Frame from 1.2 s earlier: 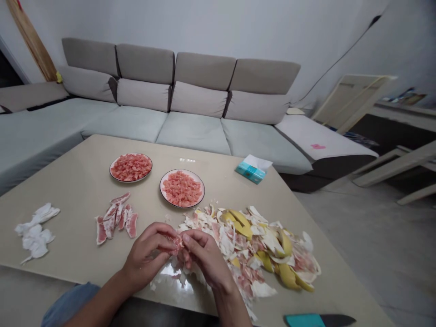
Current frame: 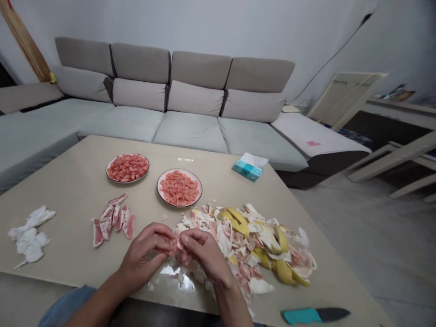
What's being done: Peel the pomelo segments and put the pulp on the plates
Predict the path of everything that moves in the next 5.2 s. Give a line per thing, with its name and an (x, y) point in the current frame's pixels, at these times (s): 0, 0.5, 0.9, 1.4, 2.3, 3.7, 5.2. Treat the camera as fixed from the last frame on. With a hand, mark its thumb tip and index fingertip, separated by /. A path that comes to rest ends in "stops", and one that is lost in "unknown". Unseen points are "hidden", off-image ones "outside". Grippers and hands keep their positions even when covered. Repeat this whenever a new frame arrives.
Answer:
pink pomelo segment: (176, 243) (174, 241) (174, 243) (175, 243) (153, 233) (148, 225) (172, 243)
left hand: (167, 250)/(174, 251) (166, 246)/(170, 249) (168, 248)/(173, 251) (167, 248)/(173, 252) (156, 223)/(159, 218) (151, 218)/(155, 219) (174, 245)/(171, 240)
right hand: (181, 236)/(178, 243) (185, 235)/(182, 240) (178, 242)/(179, 244) (181, 242)/(182, 242) (174, 210)/(172, 200) (165, 256)/(159, 261) (182, 238)/(177, 235)

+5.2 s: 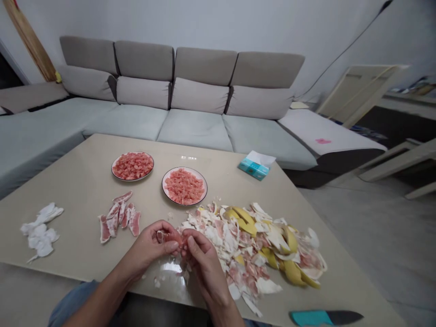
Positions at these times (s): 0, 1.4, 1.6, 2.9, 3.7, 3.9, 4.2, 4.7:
left hand: (181, 243)/(178, 238) (178, 240)/(174, 235) (177, 237)/(173, 234) (179, 242)/(176, 236) (178, 239)/(174, 233) (179, 240)/(174, 234) (179, 243)/(175, 236) (175, 235)/(180, 233)
right hand: (189, 237)/(184, 233) (194, 236)/(189, 241) (200, 235)/(194, 238) (182, 238)/(180, 238) (184, 233)/(182, 232) (189, 229)/(184, 228) (192, 227)/(185, 229) (198, 223)/(193, 224)

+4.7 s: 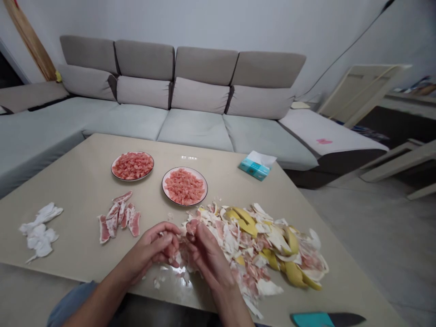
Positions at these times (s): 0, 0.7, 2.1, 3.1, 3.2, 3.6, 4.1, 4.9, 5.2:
pink pomelo segment: (173, 247) (171, 237) (170, 237) (168, 239) (168, 239) (170, 241) (174, 242) (175, 239) (171, 239)
left hand: (174, 236)/(180, 234) (179, 242)/(177, 232) (175, 236)/(175, 232) (179, 241)/(178, 235) (179, 241)/(179, 236) (179, 241)/(180, 238) (179, 240)/(180, 238) (180, 240)/(180, 234) (182, 243)/(179, 233)
right hand: (198, 224)/(193, 225) (181, 236)/(179, 235) (182, 233)/(180, 233) (181, 237)/(178, 237) (181, 237)/(178, 237) (181, 237)/(178, 239) (183, 237)/(180, 239) (187, 232)/(183, 234) (184, 233)/(180, 234)

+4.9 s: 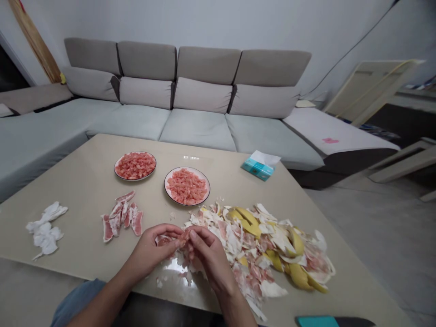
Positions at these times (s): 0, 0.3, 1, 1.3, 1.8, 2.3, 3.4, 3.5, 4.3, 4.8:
pink pomelo segment: (177, 239) (173, 238) (173, 237) (174, 239) (172, 239) (175, 238) (175, 242) (175, 243) (178, 193) (183, 229)
left hand: (182, 239)/(183, 233) (184, 242)/(182, 233) (180, 236)/(182, 234) (180, 236)/(183, 235) (175, 238)/(179, 235) (180, 235)/(178, 238) (179, 236)/(182, 234) (179, 237)/(182, 234) (194, 189)/(189, 187) (200, 222)/(196, 224)
right hand: (189, 231)/(185, 234) (186, 232)/(183, 234) (180, 238)/(182, 235) (181, 237)/(184, 234) (183, 242)/(181, 237) (180, 236)/(183, 235) (188, 239)/(191, 236) (189, 239)/(191, 236) (203, 227)/(203, 226) (203, 229)/(204, 227)

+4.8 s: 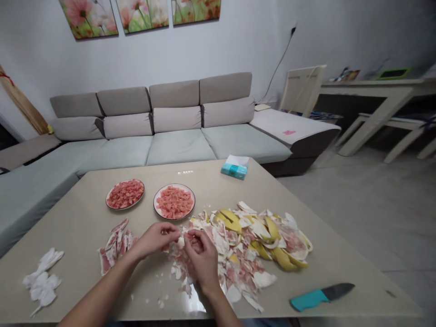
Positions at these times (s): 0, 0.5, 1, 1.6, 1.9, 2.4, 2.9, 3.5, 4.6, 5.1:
pink pomelo segment: (169, 241) (168, 249) (162, 237) (175, 237) (164, 255) (165, 260) (166, 267) (164, 270) (140, 264) (137, 262)
left hand: (181, 231)/(181, 235) (180, 243)/(175, 249) (174, 230)/(171, 234) (184, 235)/(182, 231) (172, 245)/(174, 246) (171, 249)/(173, 247) (171, 257)/(172, 259) (167, 257)/(170, 260) (142, 243)/(144, 244) (142, 241)/(145, 241)
right hand: (186, 237)/(187, 235) (180, 243)/(181, 241) (193, 233)/(194, 231) (186, 245)/(182, 229) (178, 253)/(177, 235) (175, 255)/(170, 252) (174, 260)/(173, 268) (171, 260)/(174, 269) (200, 241)/(197, 242) (176, 251)/(175, 255)

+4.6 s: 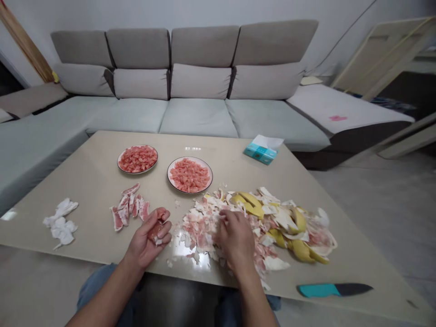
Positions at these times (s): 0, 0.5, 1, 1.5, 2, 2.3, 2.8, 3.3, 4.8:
pink pomelo segment: (157, 232) (154, 229) (166, 235) (166, 226) (170, 228) (171, 225) (171, 224) (171, 224) (162, 196)
left hand: (160, 211)/(162, 213) (160, 210)/(163, 209) (171, 216)/(177, 217) (168, 213)/(171, 214) (173, 211)/(177, 216) (176, 215)/(177, 218) (178, 218)/(179, 220) (177, 217)/(179, 221) (165, 183)/(166, 186)
right hand: (219, 218)/(215, 218) (190, 223)/(189, 226) (193, 208)/(192, 211) (177, 215)/(172, 210) (178, 213)/(175, 214) (180, 213)/(176, 214) (178, 217)/(176, 217) (178, 215)/(176, 217) (194, 197)/(190, 198)

